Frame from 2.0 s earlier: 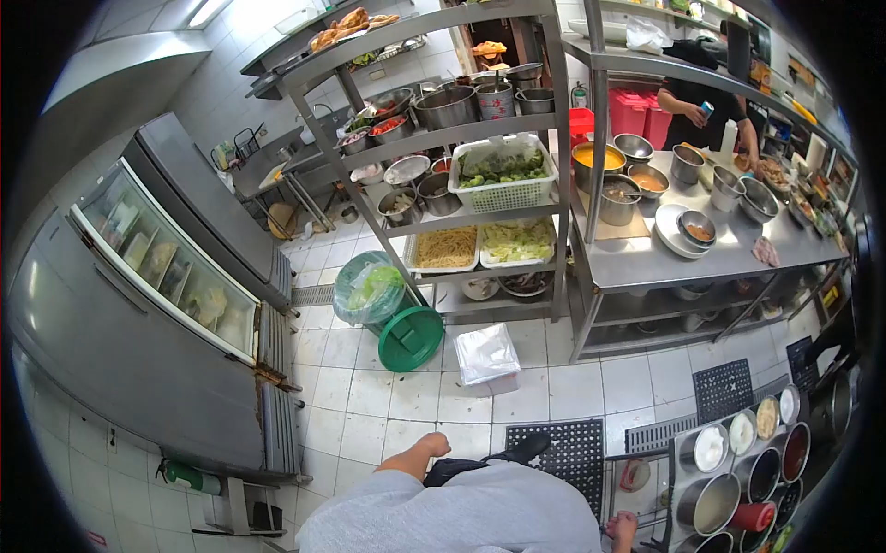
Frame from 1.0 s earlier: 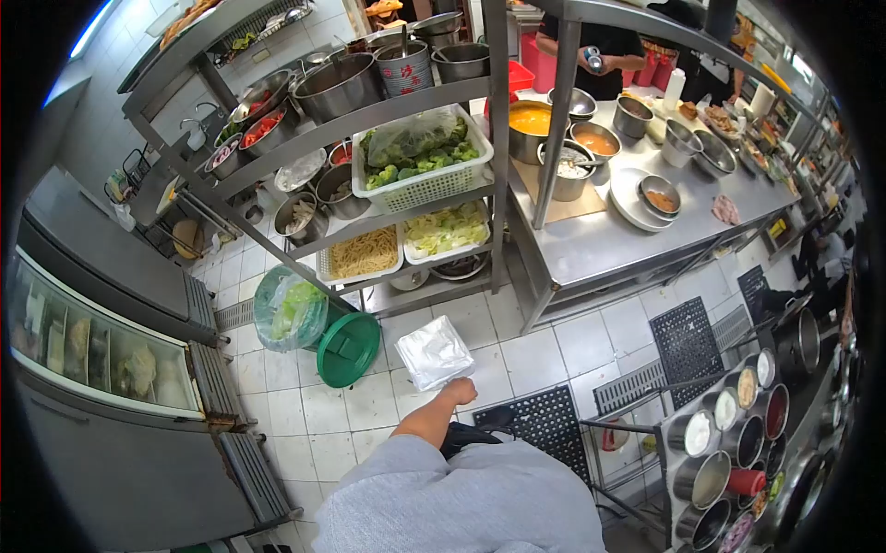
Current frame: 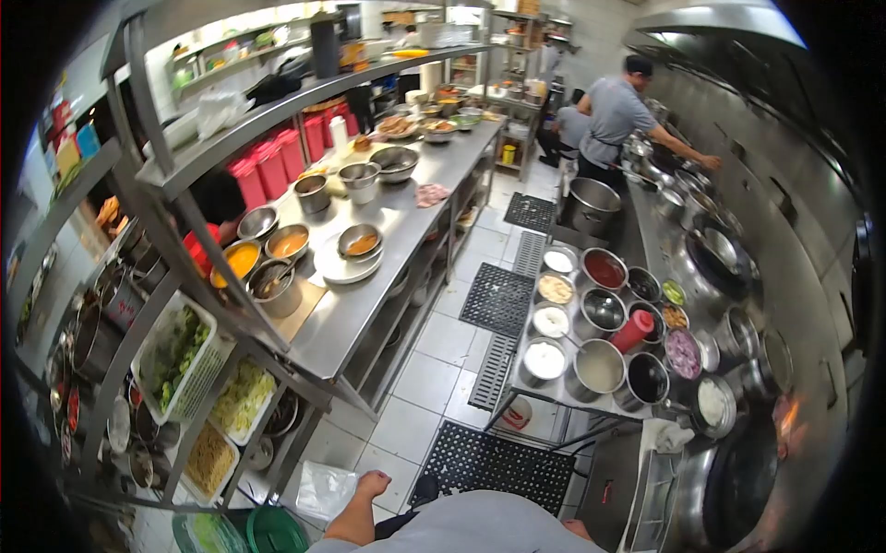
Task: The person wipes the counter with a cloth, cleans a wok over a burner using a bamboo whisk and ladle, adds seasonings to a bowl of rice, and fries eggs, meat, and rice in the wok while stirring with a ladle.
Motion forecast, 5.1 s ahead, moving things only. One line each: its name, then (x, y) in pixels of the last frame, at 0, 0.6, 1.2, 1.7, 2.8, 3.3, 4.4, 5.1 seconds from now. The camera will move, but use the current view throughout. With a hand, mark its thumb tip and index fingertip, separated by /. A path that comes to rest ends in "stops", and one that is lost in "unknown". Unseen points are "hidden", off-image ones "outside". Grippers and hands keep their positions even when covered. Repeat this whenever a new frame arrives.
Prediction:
crumpled grey-white cloth: (671, 437) (671, 437) (671, 437) (671, 437) (671, 437) (671, 437) (674, 497) (674, 436)
left hand: (390, 480)/(386, 480) (449, 485)/(441, 485) (419, 464)/(411, 463) (397, 452)/(393, 449) (486, 448)/(496, 429) (690, 512)/(704, 502) (675, 497)/(679, 496) (675, 446)/(678, 430)
right hand: (559, 522)/(558, 524) (574, 517)/(572, 518) (556, 525)/(553, 527) (528, 547)/(525, 548) outside outside outside unknown

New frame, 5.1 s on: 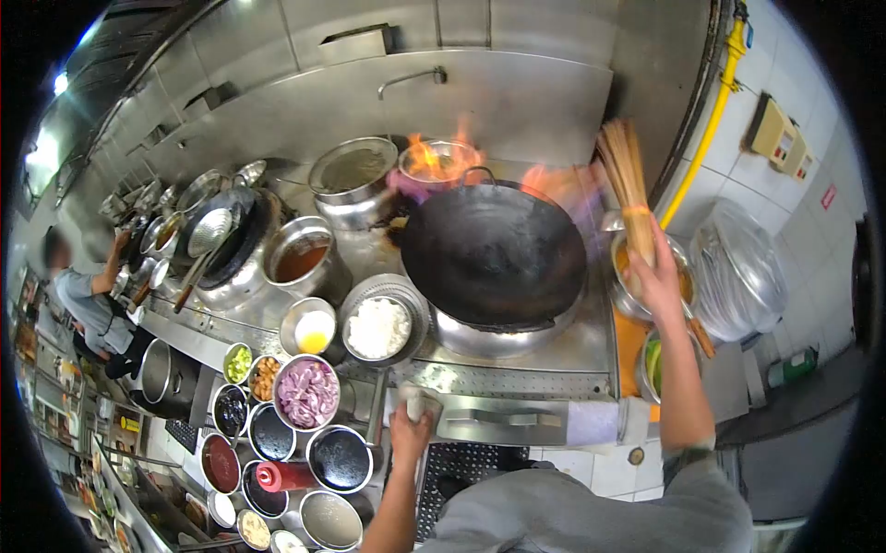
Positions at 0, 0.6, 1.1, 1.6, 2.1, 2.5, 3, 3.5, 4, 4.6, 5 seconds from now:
bamboo whisk: (631, 196) (549, 189) (528, 195) (528, 201) (559, 201) (561, 230) (563, 276) (516, 252) (595, 201) (582, 371) (582, 371)
long steel ladle with wooden handle: (681, 304) (681, 304) (681, 304) (681, 304) (681, 304) (681, 304) (681, 304) (681, 304) (681, 304) (681, 304) (660, 269)
left hand: (430, 412)/(408, 401) (545, 355)/(532, 328) (523, 335)/(511, 330) (529, 333)/(515, 327) stops
right hand: (631, 252)/(643, 220) (556, 231)/(555, 212) (538, 232)/(536, 209) (542, 229)/(532, 208) (558, 222)/(548, 205) (620, 211)/(610, 198) (595, 269)/(577, 252) (544, 254)/(533, 234) (616, 231)/(608, 209) (612, 377)/(618, 357) (685, 318)/(690, 308)

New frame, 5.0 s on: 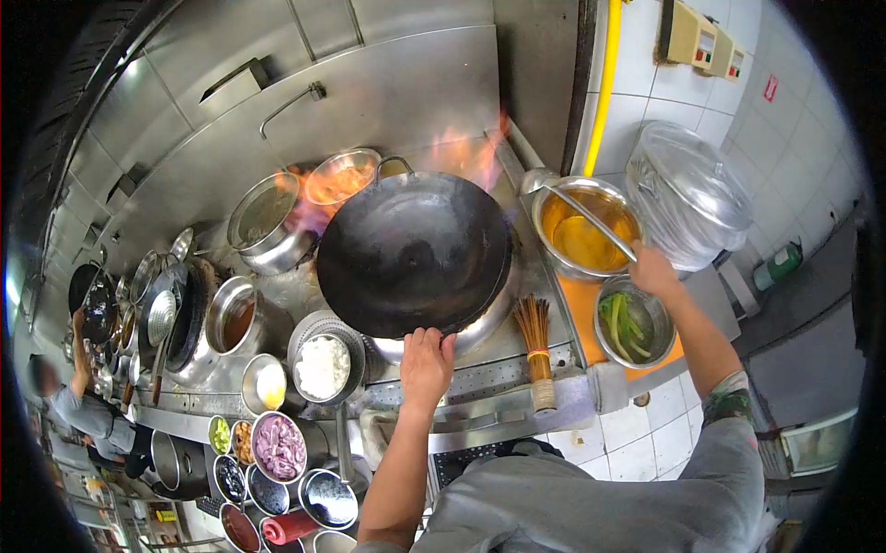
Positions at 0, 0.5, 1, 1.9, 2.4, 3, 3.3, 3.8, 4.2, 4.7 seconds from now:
long steel ladle with wooden handle: (592, 221) (613, 229) (610, 266) (589, 224) (616, 247) (615, 274) (616, 274) (577, 280) (425, 308) (403, 271)
left hand: (452, 339)/(440, 341) (467, 381)/(452, 363) (494, 450)/(479, 435) (488, 431)/(477, 423) (501, 429)/(499, 421) (511, 444)/(519, 438) (504, 455)/(512, 447) (472, 448)/(480, 451) (487, 425)/(486, 427) (486, 422)/(483, 423)
right hand: (635, 267)/(638, 255) (634, 300)/(634, 284) (642, 328)/(646, 303) (630, 293)/(635, 262) (650, 316)/(657, 289) (639, 329)/(644, 305) (651, 316)/(649, 305) (662, 315)/(635, 304) (528, 309)/(503, 309) (452, 282)/(455, 272)

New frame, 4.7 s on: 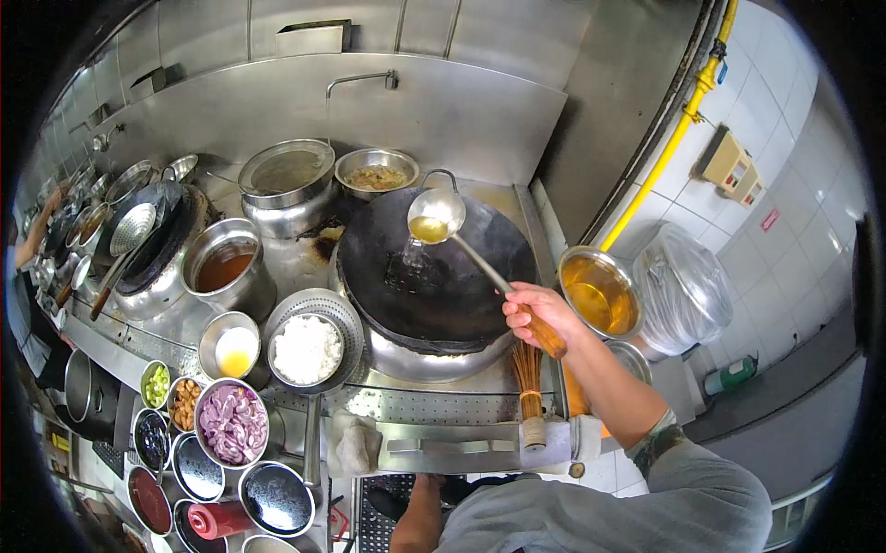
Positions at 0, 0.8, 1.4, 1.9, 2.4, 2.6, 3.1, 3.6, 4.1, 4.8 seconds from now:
large black wok: (438, 271) (438, 271) (442, 269) (444, 273) (444, 273) (444, 273) (455, 272) (459, 273) (453, 317) (453, 317)
long steel ladle with wooden handle: (483, 268) (547, 275) (593, 282) (601, 301) (631, 313) (650, 349) (569, 331) (587, 297) (606, 316) outside
left hand: (448, 455)/(443, 456) (460, 493)/(456, 488) (483, 356)/(472, 354) (524, 527)/(515, 511) (532, 536)/(517, 525) (528, 528)/(513, 511) (479, 359)/(458, 352) (489, 358)/(469, 353) (459, 511)/(429, 497) unknown
right hand: (511, 296)/(508, 290) (577, 338)/(575, 306) (613, 341)/(615, 310) (621, 347)/(622, 319) (638, 361)/(641, 339) (658, 393)/(662, 365) (591, 402)/(593, 365) (601, 358)/(590, 337) (593, 351)/(579, 343) outside

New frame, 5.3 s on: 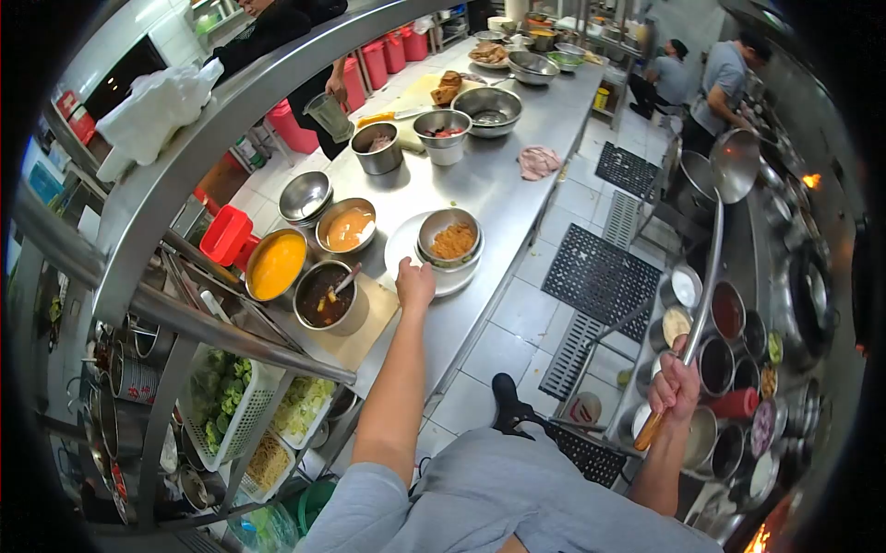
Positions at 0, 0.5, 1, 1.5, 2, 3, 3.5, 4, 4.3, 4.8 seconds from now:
long steel ladle with wooden handle: (710, 276) (613, 176) (597, 162) (609, 160) (617, 182) (391, 216) (384, 204) (375, 160) (351, 159) (323, 220)
small steel bowl of orange minced meat: (448, 236) (448, 236) (448, 236) (448, 236) (413, 230) (437, 311) (407, 348) (410, 348) (411, 349) (405, 354)
left hand: (423, 269)/(409, 261) (449, 298)/(439, 289) (514, 332)/(510, 317) (489, 199)/(485, 194) (444, 196)/(445, 197) (404, 326)/(399, 330) (386, 367)/(383, 371) (382, 363)/(385, 370) (380, 360)/(384, 369) (384, 375)/(389, 383)
right hand: (680, 360)/(679, 346) (624, 240)/(619, 235) (610, 219)/(604, 214) (622, 224)/(619, 220) (629, 252)/(629, 248) (439, 230)/(423, 212) (423, 206)/(415, 203) (405, 148)/(395, 156) (373, 151)/(362, 157) (327, 223)/(325, 221)

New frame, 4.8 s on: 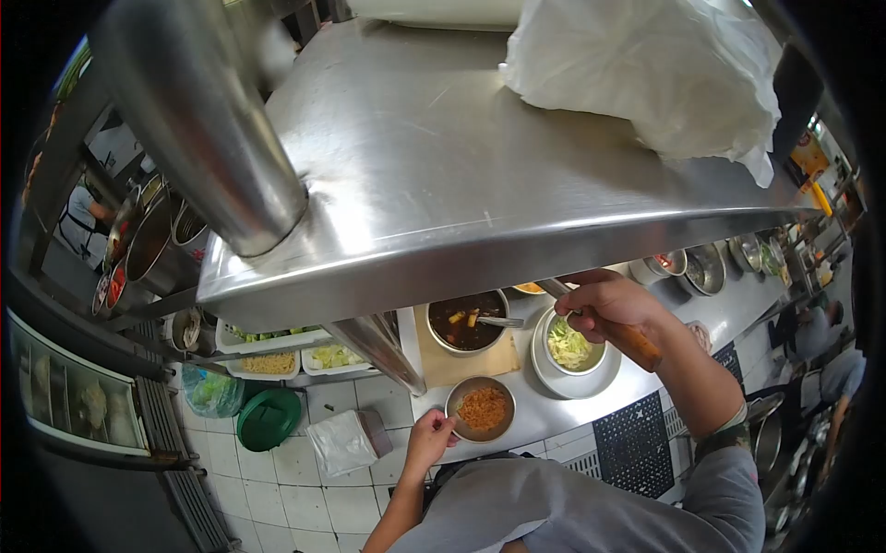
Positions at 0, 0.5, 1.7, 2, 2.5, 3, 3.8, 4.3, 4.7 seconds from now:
long steel ladle with wooden handle: (559, 292) (543, 292) (565, 280) (625, 352) outside hidden hidden hidden hidden
small steel bowl of orange minced meat: (480, 409) (475, 412) (471, 307) (472, 234) (676, 435) hidden hidden hidden hidden
left hand: (454, 418)/(450, 426) (451, 424)/(447, 431) (458, 341)/(455, 351) (467, 260)/(465, 265) (664, 448)/(654, 451) unknown
right hand: (567, 308)/(553, 285) (553, 317)/(541, 288) (603, 287)/(603, 295) (668, 383)/(668, 378) outside unknown

